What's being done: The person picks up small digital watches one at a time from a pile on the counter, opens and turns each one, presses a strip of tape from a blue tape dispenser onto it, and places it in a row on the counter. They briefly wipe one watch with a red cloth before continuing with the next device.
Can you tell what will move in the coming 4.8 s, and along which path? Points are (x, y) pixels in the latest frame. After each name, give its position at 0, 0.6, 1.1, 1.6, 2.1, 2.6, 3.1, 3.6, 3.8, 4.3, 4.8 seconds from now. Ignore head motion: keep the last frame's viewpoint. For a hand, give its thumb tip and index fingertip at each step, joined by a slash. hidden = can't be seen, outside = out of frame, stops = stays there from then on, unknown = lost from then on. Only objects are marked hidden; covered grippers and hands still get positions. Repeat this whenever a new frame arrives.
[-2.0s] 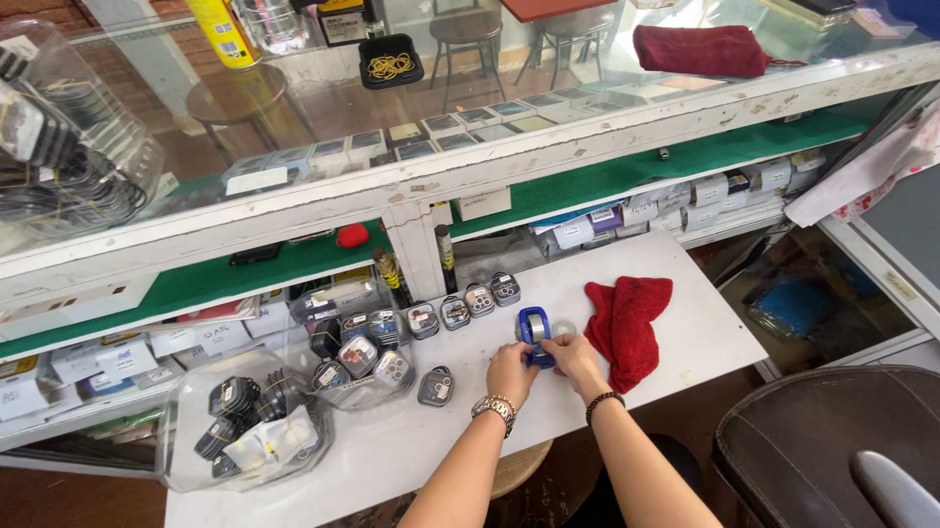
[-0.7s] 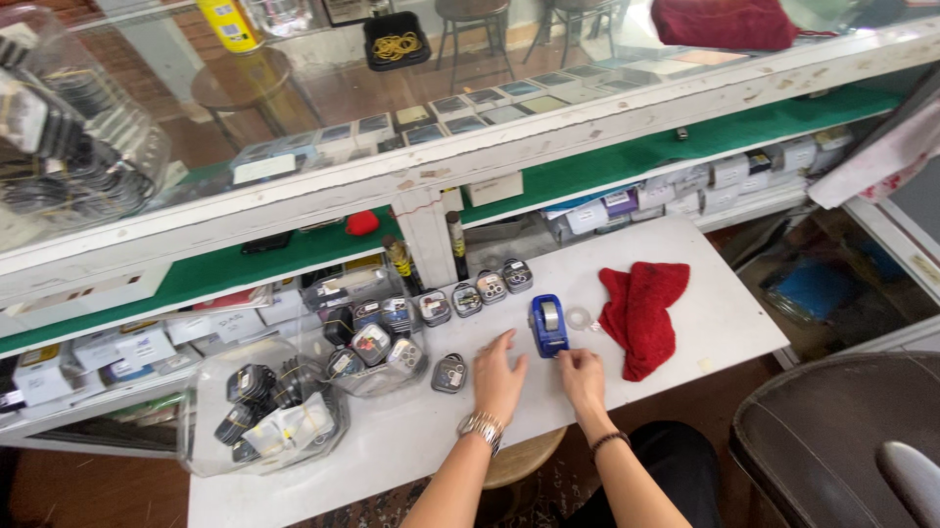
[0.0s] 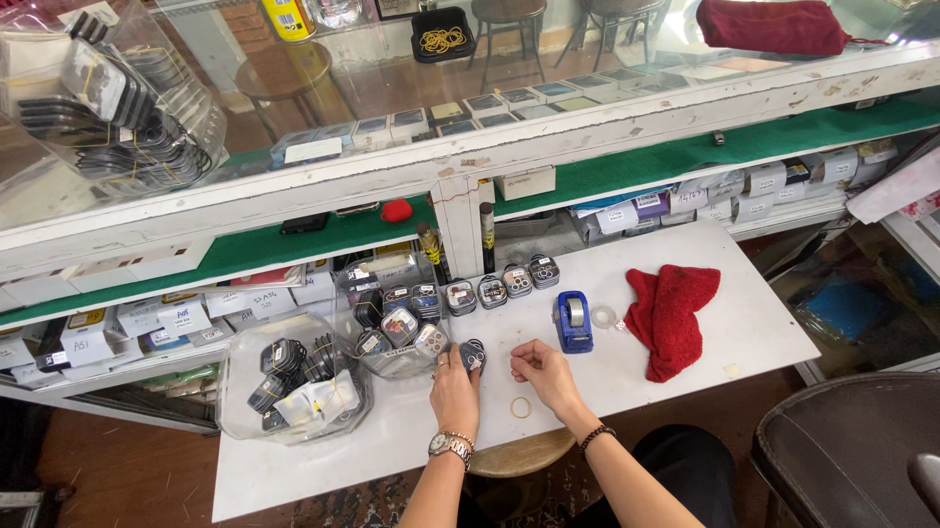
small gray plastic case with loop: (470, 356) (500, 337) (508, 333) (506, 333) (492, 324) (496, 322) (524, 359) (544, 353) (556, 352) hidden hidden
left hand: (475, 368)/(456, 345) (500, 341)/(498, 321) (510, 329)/(510, 311) (515, 336)/(510, 316) (502, 321)/(493, 316) (503, 325)/(504, 315) (532, 369)/(528, 349) (546, 343)/(546, 337) (560, 345)/(560, 331) (567, 343)/(566, 333) (567, 339)/(565, 331)
right hand: (513, 360)/(513, 357) (533, 344)/(523, 317) (530, 341)/(518, 305) (532, 336)/(520, 296) (518, 344)/(519, 310) (521, 338)/(507, 327) (534, 358)/(535, 346) (582, 324)/(585, 327) (575, 321)/(582, 330) (581, 322)/(590, 332) (582, 338)/(581, 345)

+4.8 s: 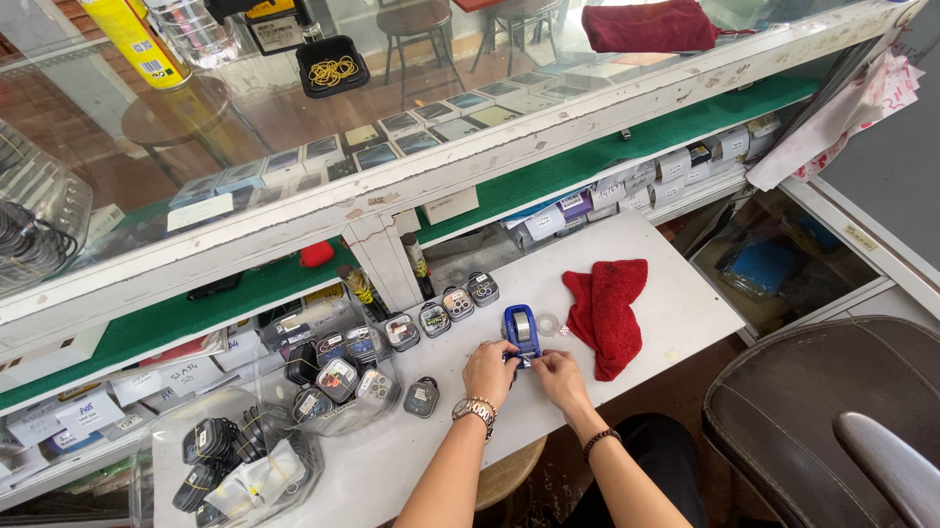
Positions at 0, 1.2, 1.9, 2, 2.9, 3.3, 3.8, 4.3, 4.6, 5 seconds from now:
small gray plastic case with loop: hidden (464, 360) (457, 359) (457, 359) (449, 362) (436, 361) (440, 363) (441, 382) (472, 395) (463, 393)
left hand: (518, 361)/(514, 353) (471, 357)/(469, 330) (480, 352)/(467, 328) (475, 350)/(466, 327) (465, 346)/(458, 339) (451, 338)/(442, 333) (443, 344)/(444, 336) (444, 366)/(438, 364) (426, 388)/(409, 372) (429, 397)/(413, 370)
right hand: (532, 357)/(533, 363) (489, 357)/(493, 351) (484, 356)/(482, 328) (484, 356)/(482, 329) (479, 349)/(471, 324) (469, 380)/(456, 339) (461, 372)/(453, 345) (458, 374)/(454, 374) (477, 376)/(471, 370) (508, 344)/(514, 339)

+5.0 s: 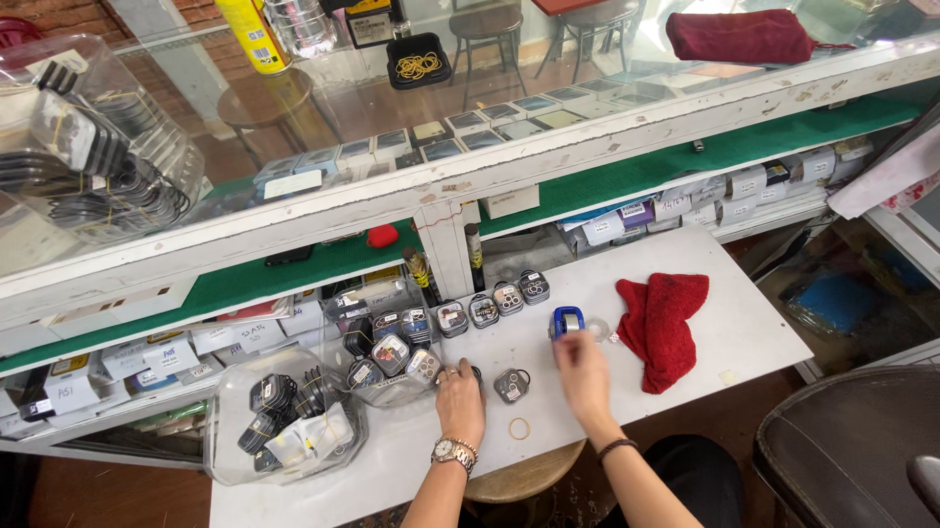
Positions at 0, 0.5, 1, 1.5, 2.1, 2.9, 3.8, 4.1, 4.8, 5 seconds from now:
small gray plastic case with loop: (473, 380) (545, 353) (559, 357) (557, 357) (528, 350) (517, 351) (509, 353) (499, 351) stops
left hand: (475, 388)/(462, 360) (560, 363)/(545, 341) (573, 365)/(559, 352) (572, 364)/(559, 349) (525, 345)/(527, 330) (491, 325)/(516, 319) (527, 356)/(508, 313) (509, 342)/(495, 314) (499, 335)/(489, 318) (497, 335)/(495, 322)
right hand: (558, 346)/(565, 341) (571, 344)/(575, 347) (577, 357)/(580, 368) (575, 358)/(576, 370) (569, 359)/(566, 360) (540, 361)/(536, 331) (536, 365)/(526, 329) (546, 346)/(543, 314) (514, 372)/(512, 330) (512, 372)/(515, 334)

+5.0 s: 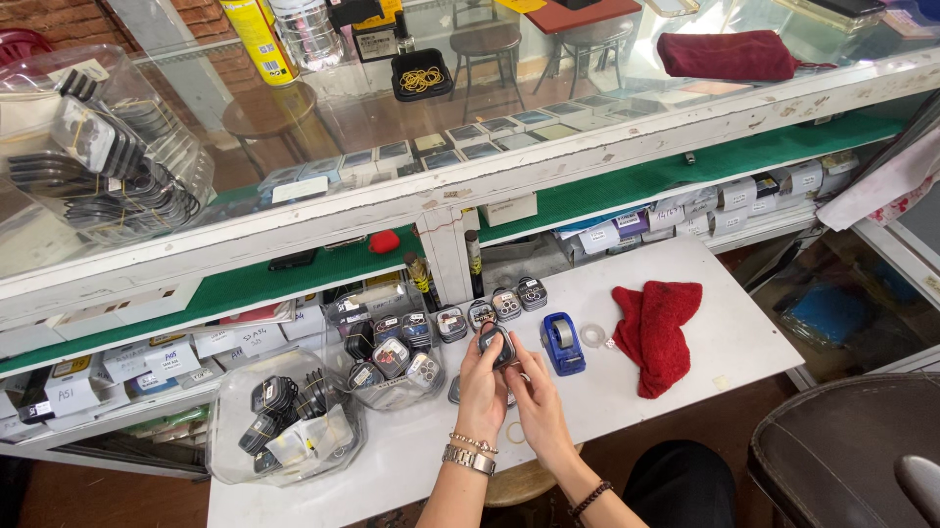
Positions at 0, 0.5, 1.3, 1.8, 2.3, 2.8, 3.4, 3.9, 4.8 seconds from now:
small gray plastic case with loop: (495, 346) (490, 354) (545, 363) (544, 364) (535, 370) (526, 361) (501, 359) (502, 353) (499, 351)
left hand: (493, 337)/(492, 324) (497, 343)/(494, 335) (552, 350)/(556, 350) (551, 351)/(557, 353) (547, 361)/(546, 364) (528, 357)/(531, 338) (504, 349)/(510, 336) stops
right hand: (508, 372)/(510, 335) (503, 380)/(491, 381) (565, 351)/(574, 356) (576, 368)/(573, 375) (582, 368)/(574, 374) (565, 349)/(560, 341) (524, 350)/(525, 348) (522, 349)/(513, 319) (523, 350)/(512, 317)

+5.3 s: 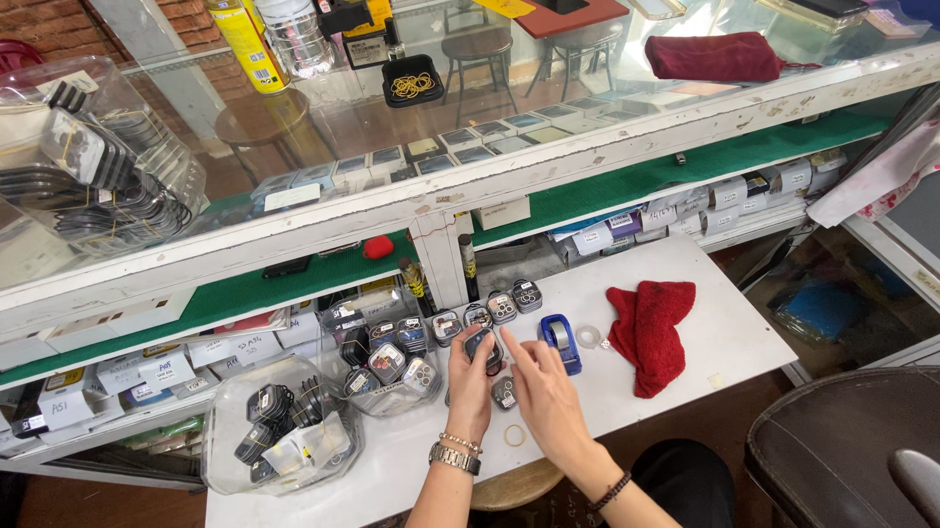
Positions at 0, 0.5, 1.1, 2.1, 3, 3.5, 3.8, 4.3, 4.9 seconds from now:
small gray plastic case with loop: (483, 349) (482, 353) (498, 358) (514, 387) stops
small gray plastic case with loop: hidden hidden hidden (452, 386) (546, 356) (543, 363) (545, 363) (535, 354) (522, 356)
left hand: (487, 338)/(484, 329) (479, 343)/(488, 336) (521, 369)/(497, 338) (473, 394)/(461, 368) (561, 370)/(547, 353) (559, 372)/(547, 362) (559, 370)/(546, 361) (553, 355)/(548, 347) (527, 346)/(530, 344)
right hand: (517, 373)/(507, 330) (495, 372)/(490, 342) (510, 357)/(500, 333) (553, 367)/(567, 372) (560, 344)/(563, 356) (568, 368)/(573, 375) (570, 374)/(568, 379) (564, 367)/(567, 373) (560, 359)/(568, 365)

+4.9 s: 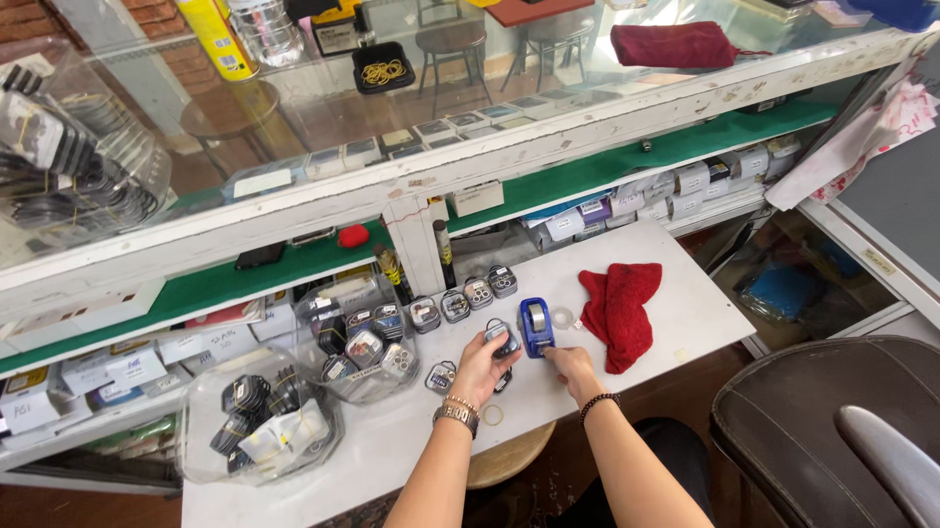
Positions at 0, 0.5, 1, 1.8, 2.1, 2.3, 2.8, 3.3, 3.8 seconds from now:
small gray plastic case with loop: (499, 340) (503, 343) (499, 332) (495, 332) (493, 333) (491, 333) (482, 332) (466, 330) (469, 328)
left hand: (505, 331)/(507, 329) (506, 330)/(506, 332) (499, 330)/(502, 321) (488, 328)/(499, 311) (496, 327)/(500, 312) (506, 335)/(499, 316) (486, 324)/(488, 322) (475, 319)/(471, 318) (468, 319)/(477, 312)
right hand: (538, 343)/(545, 349) (546, 356)/(557, 354) (542, 334)/(538, 334) (516, 334)/(501, 276) (513, 334)/(500, 276) (512, 335)/(499, 275) (504, 328)/(496, 279) (493, 355)/(484, 315) (479, 352)/(475, 320)

